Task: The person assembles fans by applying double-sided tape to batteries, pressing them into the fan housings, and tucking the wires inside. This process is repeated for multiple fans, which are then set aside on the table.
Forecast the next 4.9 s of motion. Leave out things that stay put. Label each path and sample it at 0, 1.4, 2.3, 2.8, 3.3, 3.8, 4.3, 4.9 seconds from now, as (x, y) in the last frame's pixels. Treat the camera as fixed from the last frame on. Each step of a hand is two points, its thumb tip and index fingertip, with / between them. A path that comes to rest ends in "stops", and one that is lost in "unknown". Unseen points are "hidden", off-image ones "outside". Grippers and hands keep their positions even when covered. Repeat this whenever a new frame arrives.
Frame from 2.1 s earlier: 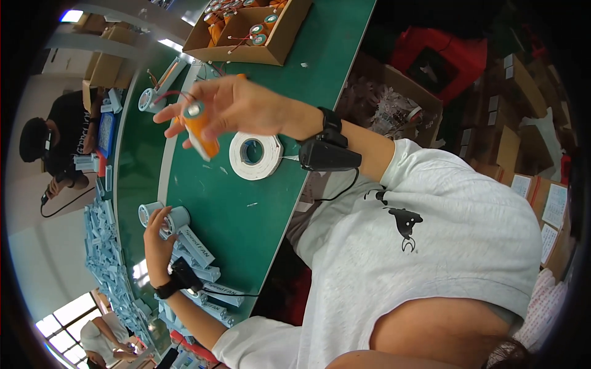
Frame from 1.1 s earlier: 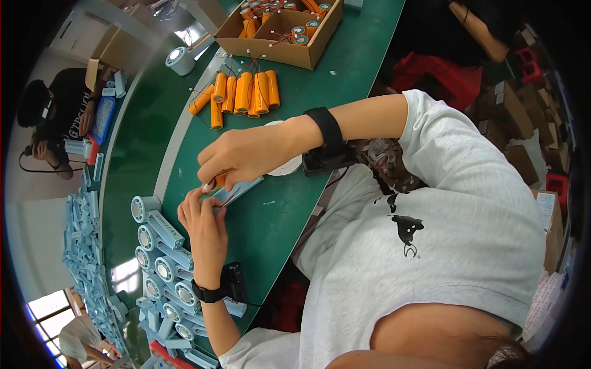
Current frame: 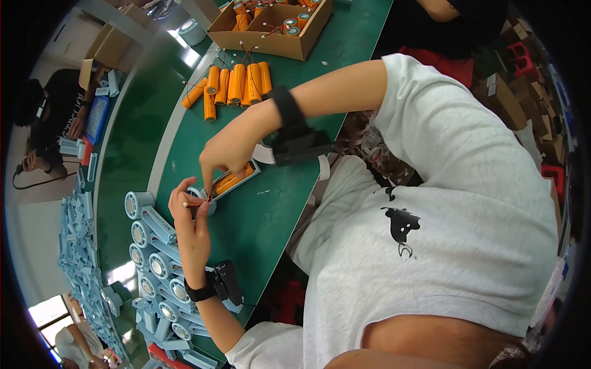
white double-sided tape roll: (265, 150) (265, 150) (226, 153) (211, 172) (210, 159) (241, 145) (300, 141) (300, 141)
orange battery with wires: (235, 178) (120, 145) (177, 35) stops
orange battery with wires: (254, 83) (215, 94) (301, 147) (225, 137) (223, 105) (224, 76) (209, 136) (219, 110)
light blue fan housing: (212, 193) (120, 166) (163, 57) stops
left hand: (204, 205)/(199, 205) (119, 166)/(111, 158) (241, 171)/(214, 156) (207, 198)/(196, 175) (218, 190)/(206, 170) (237, 170)/(228, 168) (147, 199)/(134, 185) (161, 172)/(147, 151)
right hand: (237, 178)/(228, 179) (222, 118)/(224, 105) (289, 178)/(298, 171) (207, 155)/(211, 153) (190, 99)/(185, 98) (194, 84)/(184, 79) (213, 149)/(196, 119) (234, 132)/(215, 98)

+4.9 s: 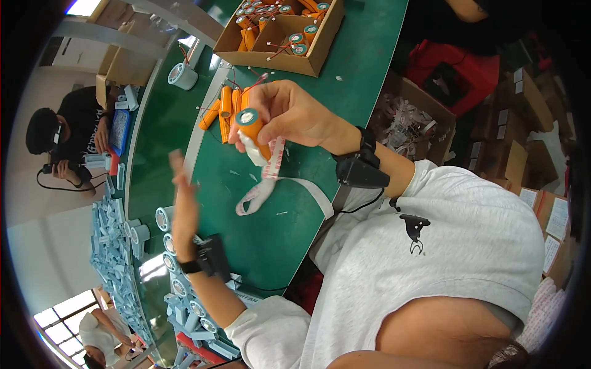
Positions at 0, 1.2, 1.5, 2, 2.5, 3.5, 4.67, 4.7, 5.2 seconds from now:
orange battery with wires: (253, 134) (219, 206) (221, 195) (235, 192) (247, 190) (248, 183) (218, 14) (218, 14) hidden
light blue fan housing: (166, 220) (222, 204) (224, 203) (228, 200) (234, 204) (234, 197) (216, 33) stops
light blue fan housing: hidden (137, 221) (137, 221) (137, 221) (137, 221) (137, 221) (157, 133) (158, 133) (230, 186)
light blue fan housing: hidden (126, 215) (126, 215) (126, 215) (126, 215) (126, 215) (142, 141) (142, 141) (197, 204)
left hand: (198, 177)/(182, 158) (225, 207)/(221, 201) (218, 203)/(216, 199) (220, 202)/(219, 199) (214, 197)/(213, 196) (236, 209)/(222, 198) (161, 165)/(143, 159) (161, 166)/(143, 162) (221, 222)/(190, 226)
right hand: (266, 146)/(246, 117) (226, 197)/(222, 190) (238, 186)/(235, 181) (240, 189)/(238, 182) (240, 189)/(236, 192) (242, 177)/(226, 168) (263, 65)/(253, 83) (266, 68)/(258, 84) (313, 109)/(323, 107)

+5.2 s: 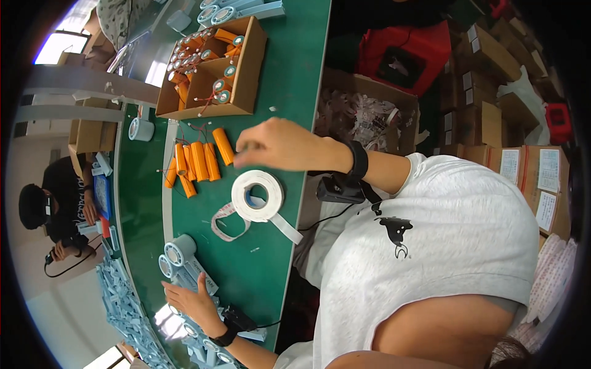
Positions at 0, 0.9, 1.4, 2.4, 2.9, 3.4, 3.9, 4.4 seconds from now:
white double-sided tape roll: (257, 196) (198, 258) (183, 247) (176, 264) (174, 273) (202, 251) (206, 247) (199, 241)
orange battery with wires: (223, 146) (223, 146) (223, 146) (223, 146) (223, 146) (229, 138) (213, 222) (210, 215)
left hand: (199, 273)/(176, 280) (230, 250)/(207, 247) (240, 248)/(194, 234) (180, 276)/(167, 258) (173, 289)/(163, 268) (216, 250)/(206, 240) (224, 242)/(213, 237) (218, 230)/(218, 238)
right hand: (237, 170)/(249, 162) (194, 204)/(192, 193) (226, 243)/(229, 227) (224, 257)/(238, 254) (357, 122)/(349, 109) (236, 154)/(232, 135) (222, 235)/(216, 221) (190, 211)/(188, 208)

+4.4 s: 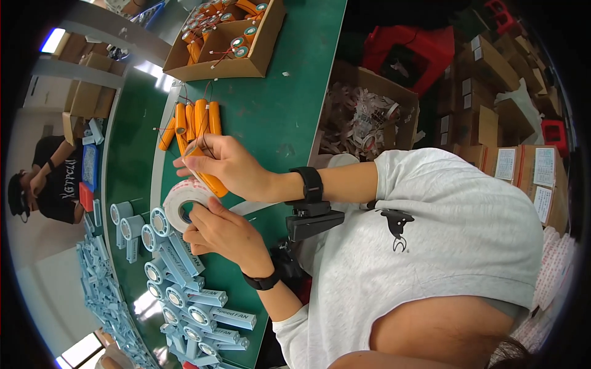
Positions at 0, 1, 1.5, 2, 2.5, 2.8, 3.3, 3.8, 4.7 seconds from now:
white double-sided tape roll: (189, 206) (224, 130) stops
orange battery with wires: (207, 175) (260, 26) (243, 57) (234, 165) (237, 213) (236, 237) (249, 228) (256, 224) (208, 197)
light blue fan housing: (171, 233) (171, 233) (171, 233) (171, 233) (227, 223) (228, 222) (220, 223) (225, 229) (185, 213)
light blue fan housing: (133, 232) (133, 232) (120, 201) (182, 244) stops
light blue fan housing: (122, 217) (122, 217) (107, 184) (164, 221) stops
left hand: (214, 196)/(211, 208) (118, 211)/(101, 185) (139, 236)/(111, 224) (223, 238)/(183, 230) (228, 242)/(219, 222) (228, 235)/(227, 224) (226, 224)/(219, 219) (225, 234)/(207, 211) (184, 225)/(166, 200)
right hand: (185, 165)/(182, 165) (296, 18)/(262, 21) (273, 76)/(252, 66) (249, 178)/(216, 155) (239, 213)/(222, 201) (242, 220)/(231, 210) (256, 219)/(245, 218) (243, 210)/(234, 211) (220, 191)/(201, 179)

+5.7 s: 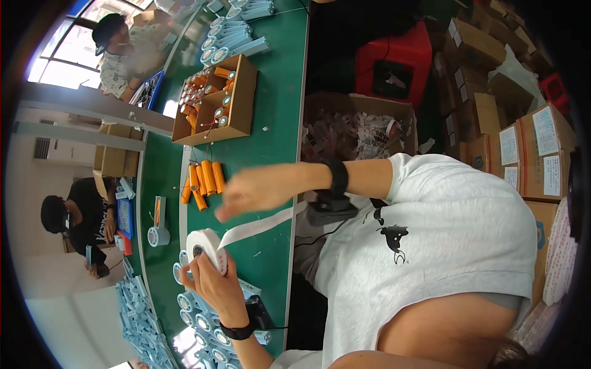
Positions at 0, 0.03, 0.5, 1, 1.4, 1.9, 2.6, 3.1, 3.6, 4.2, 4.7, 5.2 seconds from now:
white double-sided tape roll: (206, 252) (204, 255) (183, 277) (210, 250) (216, 248) (217, 236) (243, 195) stops
orange battery with wires: (209, 177) (209, 177) (209, 180) (225, 172) (207, 217) (209, 201) (214, 148) (209, 252) (219, 259) (229, 265) (228, 253) (146, 212)
light blue fan housing: (205, 269) (205, 269) (205, 269) (205, 269) (205, 269) (205, 269) (205, 269) (228, 268) (222, 270) (223, 271) (213, 267) (140, 230)
left hand: (231, 258)/(208, 247) (229, 260)/(205, 250) (205, 272)/(183, 270) (237, 253)/(215, 245) (237, 256)/(218, 246) (243, 245)/(226, 232) (205, 258)/(195, 242) (240, 280)/(229, 266) (237, 274)/(233, 273) (234, 271)/(231, 271) (233, 280)/(213, 260) (147, 244)/(132, 231)
right hand: (225, 224)/(236, 217) (233, 235)/(245, 230) (212, 190)/(222, 185) (226, 183)/(215, 170) (212, 232)/(212, 218) (191, 196)/(194, 194) (213, 153)/(200, 131) (231, 257)/(207, 256) (251, 258)/(238, 259) (246, 254)/(240, 254) (256, 251)/(236, 250) (222, 183)/(215, 165)

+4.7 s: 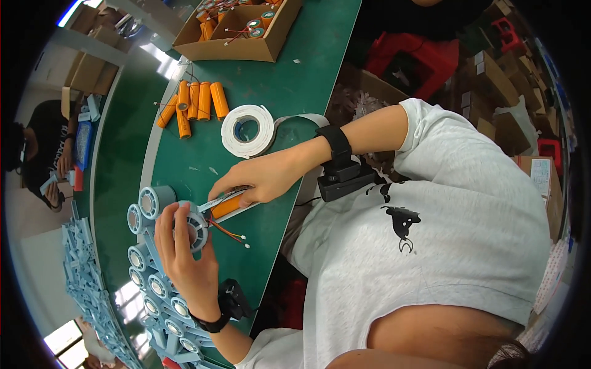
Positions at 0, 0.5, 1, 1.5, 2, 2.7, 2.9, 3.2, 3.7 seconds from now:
white double-sided tape roll: (248, 131) (248, 131) (250, 134) (174, 187) (187, 199) (233, 138) (247, 139) stops
orange battery with wires: (228, 205) (109, 136) (139, 91) stops
orange battery with wires: (219, 100) (229, 107) (236, 59) (286, 180) (196, 152) (209, 25) (212, 70) (206, 118) (199, 190)
light blue fan housing: (199, 222) (98, 160) (129, 116) stops
light blue fan housing: (156, 203) (156, 203) (156, 203) (156, 203) (156, 203) (156, 203) (156, 203) (162, 219) (202, 207)
left hand: (205, 239)/(187, 210) (102, 180)/(87, 161) (261, 167)/(247, 137) (201, 209)/(173, 192) (215, 208)/(192, 193) (252, 157)/(238, 145) (184, 165)/(176, 139) (161, 227)/(149, 197) (203, 221)/(193, 207)
right hand: (242, 206)/(215, 200) (218, 113)/(214, 90) (238, 61)/(223, 52) (277, 197)/(276, 186) (172, 160)/(172, 152) (226, 7)/outside (206, 66)/(186, 45) (197, 120)/(175, 91) (196, 206)/(179, 195)

